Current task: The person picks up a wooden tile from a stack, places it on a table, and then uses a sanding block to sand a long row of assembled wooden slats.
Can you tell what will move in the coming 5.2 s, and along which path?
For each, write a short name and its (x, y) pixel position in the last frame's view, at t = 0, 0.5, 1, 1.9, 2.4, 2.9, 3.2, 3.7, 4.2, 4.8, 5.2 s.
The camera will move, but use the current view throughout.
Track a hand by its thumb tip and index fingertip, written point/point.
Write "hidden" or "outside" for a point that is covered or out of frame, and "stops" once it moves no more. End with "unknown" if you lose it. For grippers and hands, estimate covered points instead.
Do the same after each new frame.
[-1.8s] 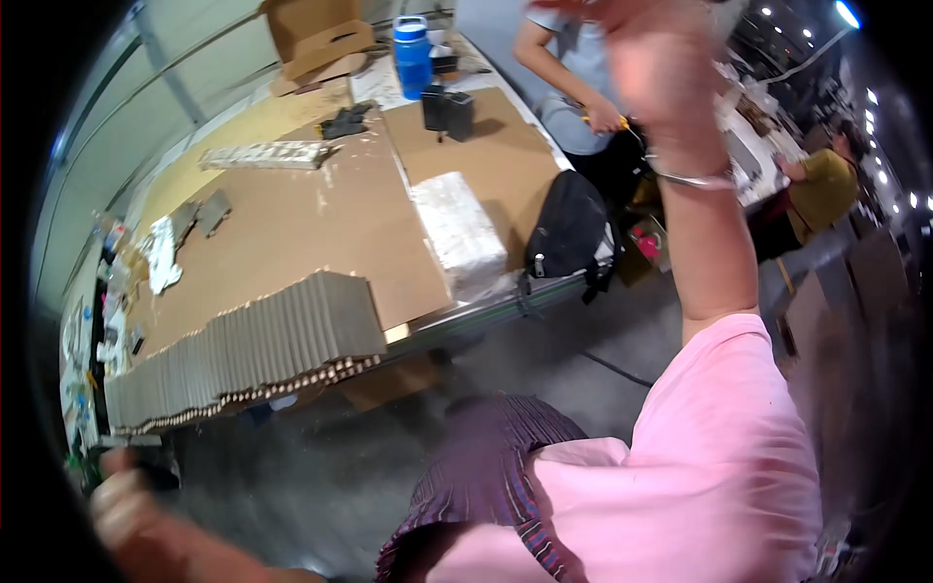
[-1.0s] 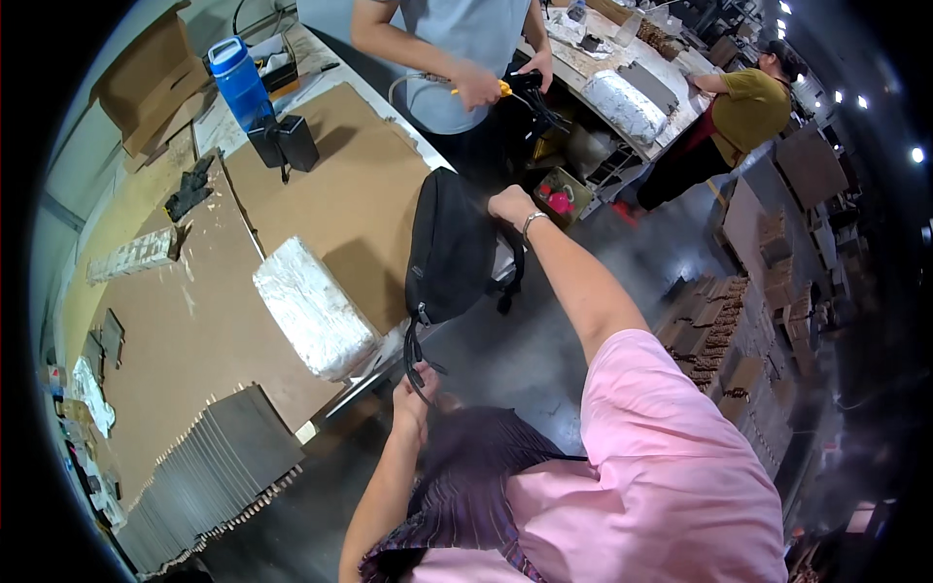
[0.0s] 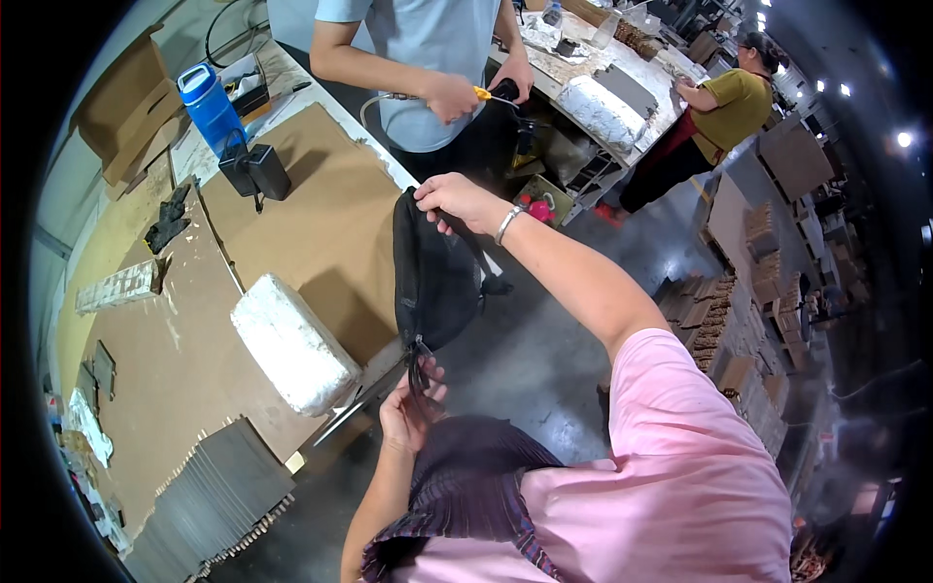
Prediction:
black waist bag with buckle strap: (436, 270) (435, 276) (430, 270) (423, 282) (423, 291) (421, 289) (455, 314) (458, 430) outside outside outside
left hand: (413, 382)/(424, 359) (488, 327)/(485, 315) (485, 321)/(487, 316) (432, 351)/(434, 343) (432, 366)/(428, 346) (425, 376)/(424, 373) (399, 403)/(398, 411) (402, 436)/(459, 441) (370, 565)/(356, 540) unknown
right hand: (421, 207)/(416, 202) (458, 237)/(440, 220) (458, 247)/(452, 229) (388, 218)/(394, 214) (397, 293)/(382, 287) (410, 260)/(400, 252) (468, 268)/(448, 263) (483, 396)/(461, 401) (455, 576)/(442, 582) outside outside

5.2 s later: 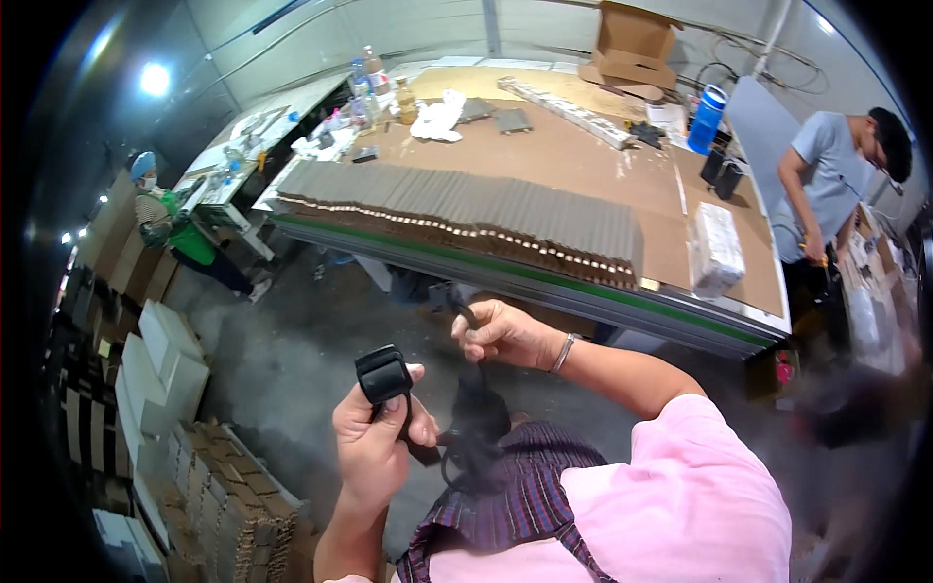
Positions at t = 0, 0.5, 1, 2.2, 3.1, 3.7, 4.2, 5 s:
black waist bag with buckle strap: (478, 420) (430, 379) (445, 413) (560, 527) hidden hidden (551, 538) (490, 406)
left hand: (395, 391)/(416, 370) (396, 351)/(403, 347) (442, 396)/(427, 390) (408, 438)/(416, 424) (443, 438)/(448, 429) (435, 450)/(438, 444) (391, 467)/(392, 464) (267, 398)/(276, 401)
right hand: (467, 339)/(455, 336) (382, 320)/(379, 332) (436, 358)/(436, 359) (545, 553)/(553, 552) (552, 525)/(563, 537) (551, 527)/(563, 542) (549, 556)/(559, 576) (457, 427)/(461, 432)

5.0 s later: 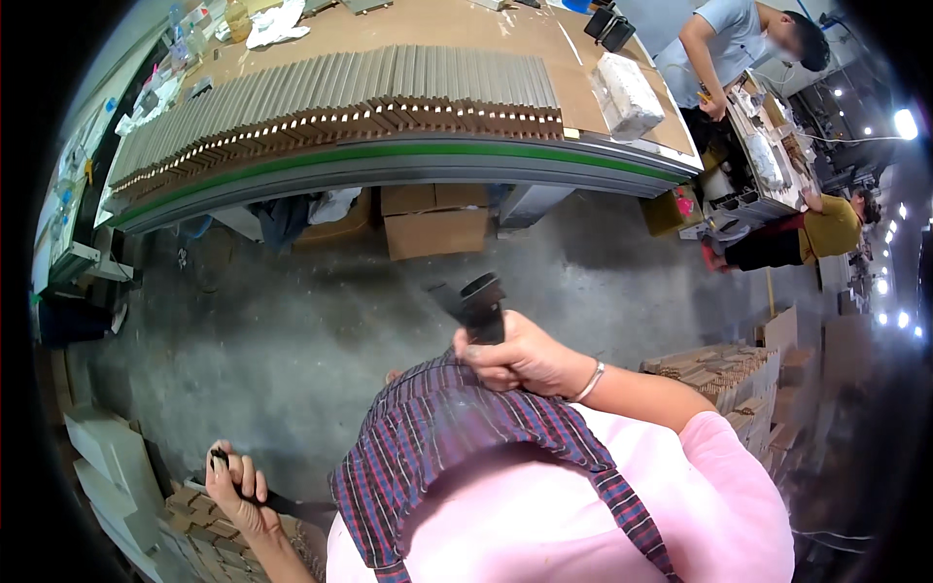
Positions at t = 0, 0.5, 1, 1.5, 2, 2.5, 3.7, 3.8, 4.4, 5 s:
black waist bag with buckle strap: (480, 309) (412, 357) (403, 378) (393, 391) (397, 401) hidden hidden hidden hidden hidden
left hand: (212, 452)/(222, 447) (353, 398)/(321, 350) (433, 405)/(385, 340) (433, 417)/(378, 343) (375, 395)/(339, 332) unknown
right hand: (463, 352)/(467, 356) (415, 352)/(399, 328) (404, 356)/(415, 326) (400, 383)/(402, 348) (430, 393)/(420, 358) (522, 265)/(513, 258) (521, 83)/(535, 66) (520, 79)/(535, 60) (384, 75)/(368, 71) (381, 71)/(362, 66)

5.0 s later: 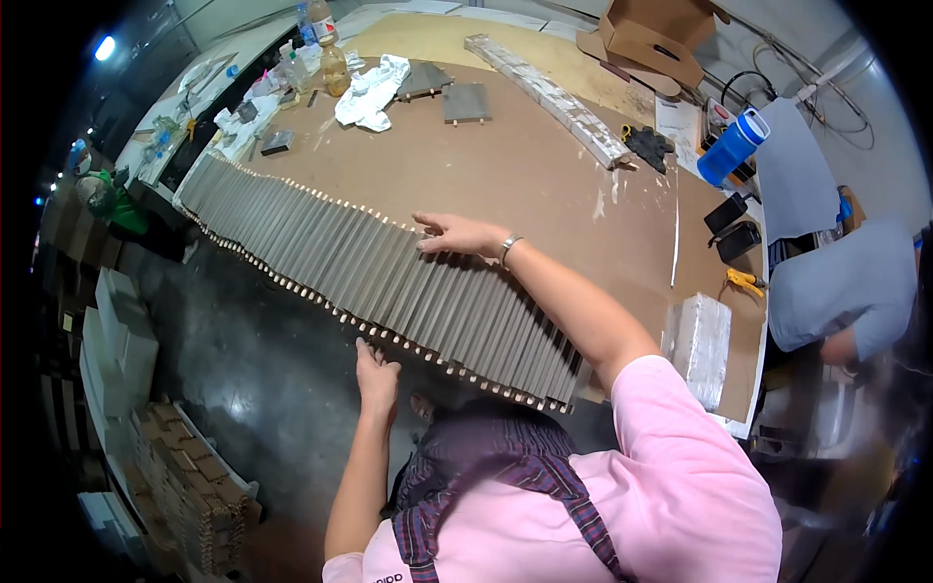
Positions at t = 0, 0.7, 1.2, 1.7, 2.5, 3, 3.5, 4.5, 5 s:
left hand: (398, 366)/(361, 333) (382, 362)/(352, 334) (366, 321)/(363, 323) (354, 329)/(355, 330) (339, 509)/(340, 509) (362, 562)/(366, 560) (303, 553)/(309, 554) (222, 550)/(225, 550) (209, 525)/(212, 525)
right hand: (419, 248)/(415, 216) (384, 290)/(363, 248) (383, 291)/(365, 252) (374, 296)/(358, 257) (406, 275)/(383, 242) (336, 399)/(323, 382) (298, 360)/(299, 357) (187, 458)/(191, 453) (155, 463)/(156, 462)

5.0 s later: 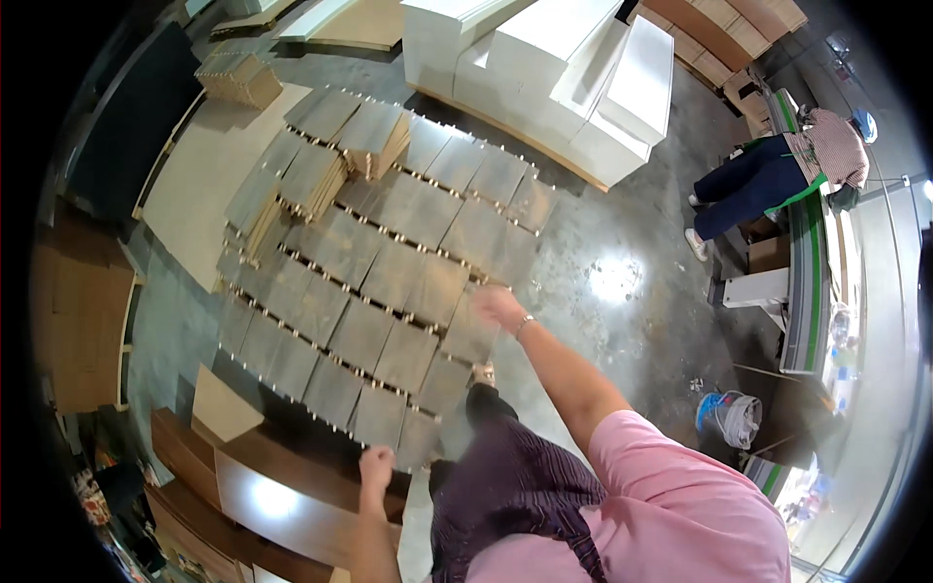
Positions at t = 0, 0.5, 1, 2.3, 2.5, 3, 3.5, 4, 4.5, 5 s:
bundle of grey wooden tiles with dowels: (376, 138) (376, 138) (381, 129) (407, 191) (426, 227) (427, 275) (395, 308) (445, 457) outside outside
left hand: (390, 453)/(391, 454) (452, 525)/(453, 526) (479, 535)/(482, 533) (354, 198)/(360, 207) (392, 213)/(397, 223) (400, 288)/(412, 290) (367, 313)/(396, 298) (384, 410)/(428, 389) (533, 550)/(541, 539) outside
right hand: (473, 292)/(478, 298) (400, 137)/(404, 158) (384, 131)/(391, 147) (421, 203)/(431, 209) (444, 236)/(445, 238) (437, 287)/(465, 250) (382, 340)/(391, 266) (435, 455)/(487, 404) outside/(575, 575) outside

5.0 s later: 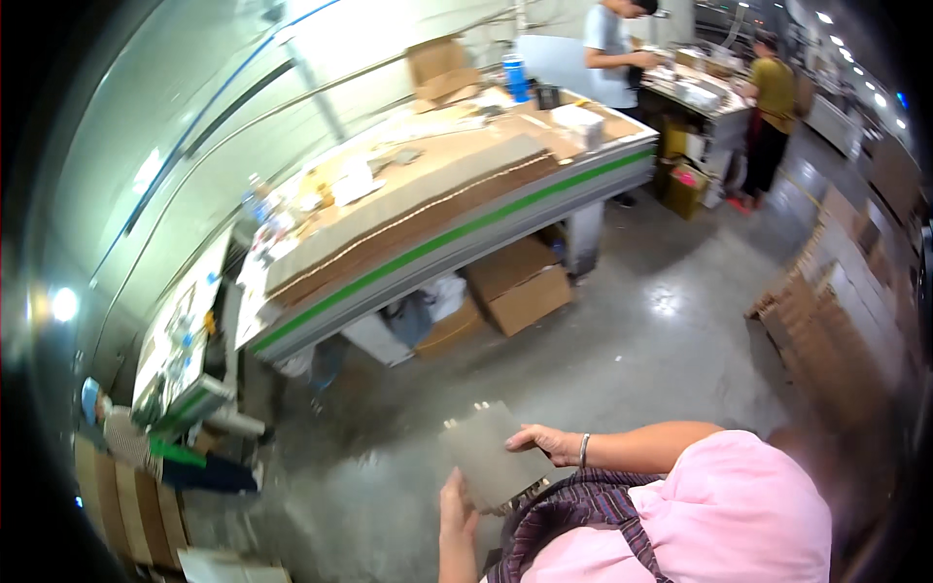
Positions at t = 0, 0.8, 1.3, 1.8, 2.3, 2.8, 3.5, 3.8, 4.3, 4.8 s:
bundle of grey wooden tiles with dowels: (493, 456) (571, 222) (569, 155) (552, 137) (548, 142) (547, 143) (546, 137) (554, 137) (552, 148) (553, 147)
left hand: (456, 468)/(473, 461) (550, 214)/(551, 216) (558, 151)/(542, 152) (547, 135)/(539, 136) (546, 146)/(529, 149) (552, 149)/(534, 143) (565, 152)/(561, 135) (563, 158)/(556, 141) (554, 162)/(549, 146) (570, 166)/(554, 145)
right hand: (507, 442)/(500, 442) (594, 222)/(580, 229) (594, 153)/(580, 157) (566, 138)/(557, 145) (562, 141)/(554, 147) (562, 144)/(555, 152) (566, 136)/(562, 133) (562, 124)/(558, 126) (518, 144)/(519, 150) (526, 140)/(524, 148)

